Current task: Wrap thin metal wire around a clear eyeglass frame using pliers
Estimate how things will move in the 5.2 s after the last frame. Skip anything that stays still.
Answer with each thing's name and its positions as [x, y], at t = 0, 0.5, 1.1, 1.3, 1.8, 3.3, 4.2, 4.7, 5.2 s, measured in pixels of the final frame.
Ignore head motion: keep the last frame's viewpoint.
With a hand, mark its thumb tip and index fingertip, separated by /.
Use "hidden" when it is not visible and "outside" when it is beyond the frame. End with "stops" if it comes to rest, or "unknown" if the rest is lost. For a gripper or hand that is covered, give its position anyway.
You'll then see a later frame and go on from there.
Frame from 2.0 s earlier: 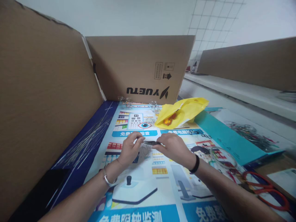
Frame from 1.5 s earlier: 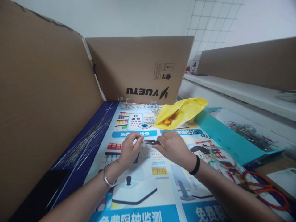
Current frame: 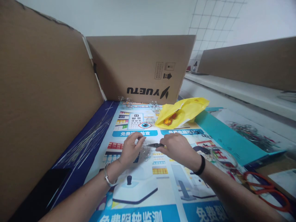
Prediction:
right hand: [158, 148]/[164, 147] [157, 148]/[163, 146] [154, 147]/[160, 143] [153, 146]/[159, 143] [152, 146]/[158, 145] [153, 149]/[158, 149] [154, 145]/[158, 148] [154, 146]/[160, 150] [155, 148]/[156, 148]

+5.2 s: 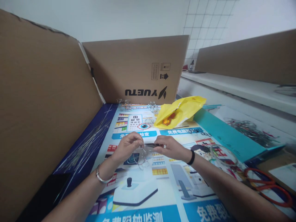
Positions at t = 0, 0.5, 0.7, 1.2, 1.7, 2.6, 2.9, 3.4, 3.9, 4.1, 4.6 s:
thin silver wire frame: [143, 154] [144, 152] [143, 152] [142, 148] [143, 148] [143, 149] [143, 149] [143, 150] [142, 148] [141, 146] [138, 146]
left hand: [143, 141]/[141, 144] [144, 143]/[143, 144] [144, 142]/[143, 143] [142, 139]/[141, 140] [141, 139]/[141, 140] [141, 139]/[141, 141] [142, 140]/[141, 142] [143, 140]/[142, 142] [140, 138]/[141, 140] [136, 134]/[141, 138] [133, 138]/[133, 140]
right hand: [153, 149]/[155, 149] [154, 151]/[157, 148] [153, 150]/[157, 148] [150, 149]/[155, 148] [150, 149]/[155, 149] [150, 149]/[153, 149] [150, 150]/[153, 149] [150, 150]/[152, 150] [150, 147]/[156, 152] [151, 145]/[157, 152] [148, 143]/[155, 150]

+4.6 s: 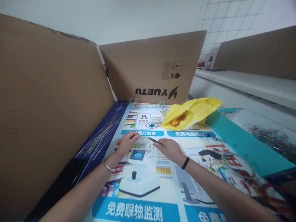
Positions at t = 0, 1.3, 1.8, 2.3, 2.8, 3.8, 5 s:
needle-nose pliers with yellow handles: [157, 142] [157, 145] [156, 152] [145, 194] [145, 193] [159, 144] [158, 145]
right hand: [154, 142]/[160, 149] [153, 147]/[159, 149] [155, 156]/[159, 153] [146, 199]/[152, 189] [149, 184]/[155, 192] [156, 148]/[161, 147] [155, 146]/[161, 156]

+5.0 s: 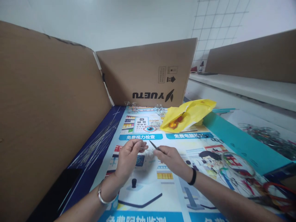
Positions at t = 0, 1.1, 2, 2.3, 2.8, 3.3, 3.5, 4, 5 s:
needle-nose pliers with yellow handles: [157, 149] [153, 153] [152, 156] stops
left hand: [140, 141]/[143, 142] [143, 148]/[147, 145] [141, 149]/[143, 148] stops
right hand: [154, 150]/[161, 160] [152, 155]/[154, 165] [151, 156]/[152, 170] [149, 157]/[152, 170] [150, 161]/[160, 169] [150, 158]/[154, 169] stops

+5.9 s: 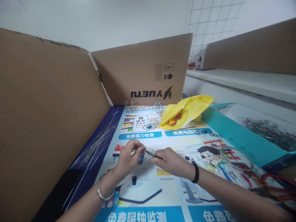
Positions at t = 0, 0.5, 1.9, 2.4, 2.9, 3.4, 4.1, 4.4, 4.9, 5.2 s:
right hand: [152, 160]/[160, 166] [150, 157]/[157, 165] [149, 158]/[154, 167] [151, 161]/[161, 165] [150, 159]/[156, 167] [150, 156]/[156, 166] [147, 159]/[152, 172] [147, 161]/[152, 173] [149, 161]/[156, 171] [151, 160]/[159, 167]

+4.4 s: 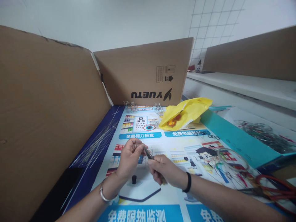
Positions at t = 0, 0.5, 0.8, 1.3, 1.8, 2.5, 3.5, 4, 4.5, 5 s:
right hand: [147, 161]/[152, 173] [149, 161]/[156, 170] [151, 159]/[158, 166] [150, 157]/[156, 166] [149, 159]/[152, 170] [149, 160]/[156, 166] [150, 158]/[158, 164] [149, 157]/[156, 165] [149, 157]/[155, 165] [150, 159]/[153, 164]

